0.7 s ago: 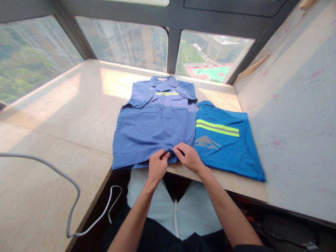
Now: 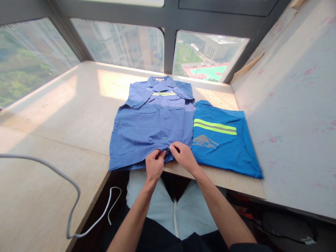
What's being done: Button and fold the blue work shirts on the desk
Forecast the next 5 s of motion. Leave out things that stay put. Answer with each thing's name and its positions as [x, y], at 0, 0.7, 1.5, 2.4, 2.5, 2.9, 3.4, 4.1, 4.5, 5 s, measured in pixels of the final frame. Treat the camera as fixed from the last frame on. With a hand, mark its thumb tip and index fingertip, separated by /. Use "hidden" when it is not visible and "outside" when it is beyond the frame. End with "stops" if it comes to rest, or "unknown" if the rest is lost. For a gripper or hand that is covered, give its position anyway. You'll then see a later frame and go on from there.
left hand: [166, 151]/[166, 155] [160, 154]/[157, 157] [164, 155]/[165, 158] [168, 157]/[167, 155] [168, 156]/[168, 155] [167, 156]/[169, 158] [160, 160]/[161, 163] [164, 147]/[161, 140] [162, 143]/[164, 140] [164, 142]/[165, 140]
right hand: [171, 146]/[169, 151] [167, 145]/[166, 150] [163, 149]/[161, 153] [170, 152]/[165, 153] [170, 152]/[165, 152] [171, 150]/[168, 152] [179, 143]/[178, 145] [187, 146]/[183, 134] [163, 146]/[159, 142] [171, 137]/[167, 139]

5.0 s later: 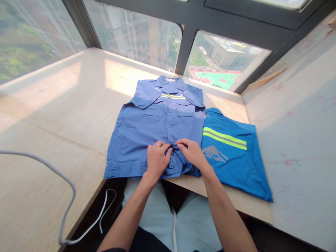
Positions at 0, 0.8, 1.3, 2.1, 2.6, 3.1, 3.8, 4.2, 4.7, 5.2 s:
left hand: [171, 148]/[171, 145] [169, 146]/[172, 148] [168, 147]/[172, 149] [170, 148]/[173, 149] [170, 147]/[172, 150] [170, 148]/[174, 150] [170, 148]/[172, 148] [172, 150]/[173, 148] [170, 150]/[173, 150] [161, 151]/[160, 156]
right hand: [179, 144]/[174, 145] [176, 150]/[172, 152] [173, 147]/[172, 151] [175, 149]/[173, 151] [176, 149]/[175, 152] [174, 150]/[174, 153] [175, 149]/[173, 150] [175, 149]/[173, 151] [178, 145]/[175, 148] [194, 142]/[196, 145]

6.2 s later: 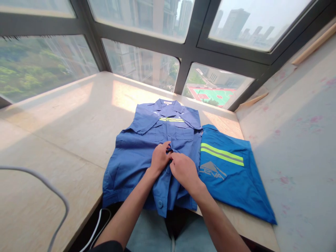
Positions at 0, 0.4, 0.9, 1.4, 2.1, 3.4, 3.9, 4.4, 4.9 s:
left hand: [169, 151]/[171, 142] [169, 153]/[172, 142] [168, 153]/[171, 142] [171, 151]/[172, 143] [167, 151]/[170, 150] [165, 148]/[166, 145] [164, 147]/[165, 147] [166, 147]/[166, 148] [167, 147]/[167, 149]
right hand: [174, 162]/[169, 161] [174, 153]/[173, 148] [174, 149]/[173, 152] [177, 149]/[175, 151] [175, 148]/[172, 150] [193, 143]/[189, 145] [186, 147]/[184, 151] [191, 147]/[189, 148] [170, 146]/[167, 142]

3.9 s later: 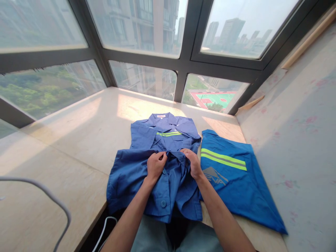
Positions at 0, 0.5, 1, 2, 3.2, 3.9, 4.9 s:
right hand: [185, 153]/[184, 157] [190, 152]/[189, 154] [171, 153]/[167, 148] [174, 152]/[172, 154] [173, 151]/[170, 153] [172, 152]/[165, 151] [172, 153]/[168, 152]

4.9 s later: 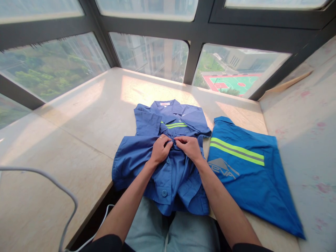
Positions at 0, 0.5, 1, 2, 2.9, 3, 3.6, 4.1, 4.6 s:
left hand: [172, 141]/[173, 144] [171, 140]/[172, 141] [175, 142]/[176, 138] [170, 140]/[174, 140] [168, 140]/[172, 141] [167, 139]/[170, 141] [164, 138]/[164, 134] [167, 140]/[167, 133] [166, 138]/[167, 135]
right hand: [176, 141]/[173, 140] [177, 140]/[176, 139] [177, 139]/[176, 138] [177, 140]/[175, 139] [177, 140]/[173, 140] [177, 140]/[174, 140] [192, 140]/[190, 139] [183, 145]/[179, 149] [164, 145]/[159, 137]

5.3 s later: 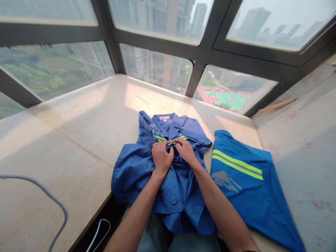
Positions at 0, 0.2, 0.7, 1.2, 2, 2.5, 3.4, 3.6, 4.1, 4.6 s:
right hand: [177, 144]/[171, 142] [180, 143]/[174, 141] [172, 145]/[176, 143] [175, 142]/[173, 143] [173, 146]/[170, 144] [175, 145]/[172, 145] [178, 147]/[179, 151] [180, 147]/[180, 150] [179, 149]/[178, 151] [179, 145]/[178, 146]

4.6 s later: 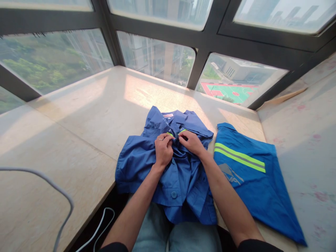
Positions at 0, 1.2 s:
periwinkle blue button-up work shirt: [166, 163] [135, 130]
left hand: [170, 140]/[175, 139] [73, 38]/[80, 39]
right hand: [180, 138]/[179, 139] [210, 119]/[207, 118]

